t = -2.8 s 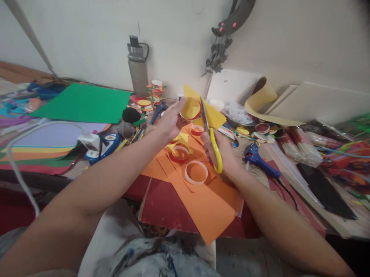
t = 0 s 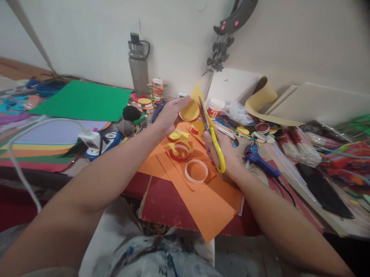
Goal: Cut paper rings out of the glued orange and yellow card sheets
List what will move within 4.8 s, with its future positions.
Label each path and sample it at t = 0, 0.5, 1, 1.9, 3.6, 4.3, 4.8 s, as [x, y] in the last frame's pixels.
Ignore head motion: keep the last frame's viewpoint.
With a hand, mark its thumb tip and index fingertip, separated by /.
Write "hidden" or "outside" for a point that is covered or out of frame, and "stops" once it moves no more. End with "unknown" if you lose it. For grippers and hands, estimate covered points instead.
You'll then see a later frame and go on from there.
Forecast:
yellow card piece: [197, 95] [198, 94] [201, 96] [202, 98] [205, 102] [211, 107] [211, 107]
left hand: [192, 89]/[192, 100] [192, 89]/[190, 102] [197, 91]/[192, 104] [197, 93]/[192, 105] [198, 93]/[193, 105] [200, 98]/[195, 107] [197, 100]/[194, 106]

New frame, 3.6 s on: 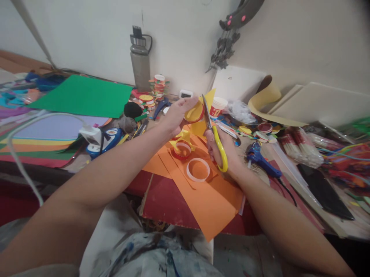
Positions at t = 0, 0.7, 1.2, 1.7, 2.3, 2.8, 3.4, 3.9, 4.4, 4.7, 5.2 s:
yellow card piece: [209, 99] [214, 105] [214, 105] [214, 106] [215, 109] [215, 111] [215, 112] [214, 112] [214, 113] [213, 114] [210, 116]
left hand: [202, 90]/[197, 102] [203, 95]/[198, 104] [200, 97]/[197, 104] [202, 89]/[199, 103] [206, 92]/[197, 105] [206, 95]/[198, 106] [207, 95]/[199, 105] [206, 96]/[200, 106] [207, 97]/[200, 107] [207, 96]/[200, 107] [210, 93]/[197, 105]

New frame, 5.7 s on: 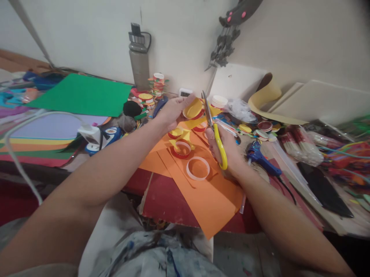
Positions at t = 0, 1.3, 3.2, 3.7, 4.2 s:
yellow card piece: [207, 116] [200, 121] [196, 129] stops
left hand: [203, 88]/[197, 102] [204, 88]/[196, 100] [203, 96]/[195, 105] [207, 110]/[202, 106] [210, 113]/[199, 108]
right hand: [204, 127]/[208, 137] [202, 127]/[203, 135] [200, 128]/[208, 140] [210, 121]/[212, 132] [205, 126]/[208, 129]

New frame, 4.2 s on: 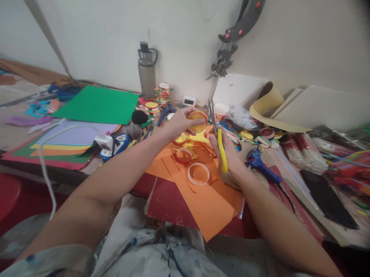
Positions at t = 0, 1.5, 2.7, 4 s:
left hand: [210, 123]/[200, 118] [212, 108]/[201, 116] [206, 108]/[198, 119] [201, 109]/[195, 118]
right hand: [205, 135]/[208, 137] [203, 137]/[208, 142] [202, 138]/[209, 146] [202, 139]/[210, 148]

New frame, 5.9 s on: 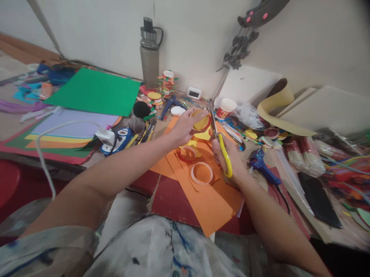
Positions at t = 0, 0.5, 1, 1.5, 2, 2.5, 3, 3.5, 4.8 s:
left hand: [215, 108]/[202, 114] [216, 109]/[201, 114] [217, 117]/[203, 116] [214, 118]/[201, 114] [210, 121]/[200, 111] [209, 117]/[201, 111] [205, 108]/[199, 110] [205, 110]/[200, 112] [200, 110]/[199, 112]

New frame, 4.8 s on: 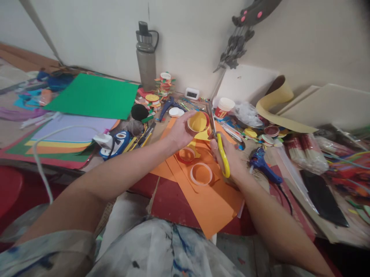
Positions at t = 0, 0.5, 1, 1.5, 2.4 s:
yellow-handled scissors: [219, 138] [222, 137] [225, 135] [225, 136] [240, 132]
red paper ring with yellow card base: [198, 123] [199, 122] [191, 111] [184, 115] [186, 124]
left hand: [197, 111]/[196, 113] [200, 109]/[198, 113] [192, 112]/[190, 105] [186, 114]/[183, 109] [183, 133]/[182, 130]

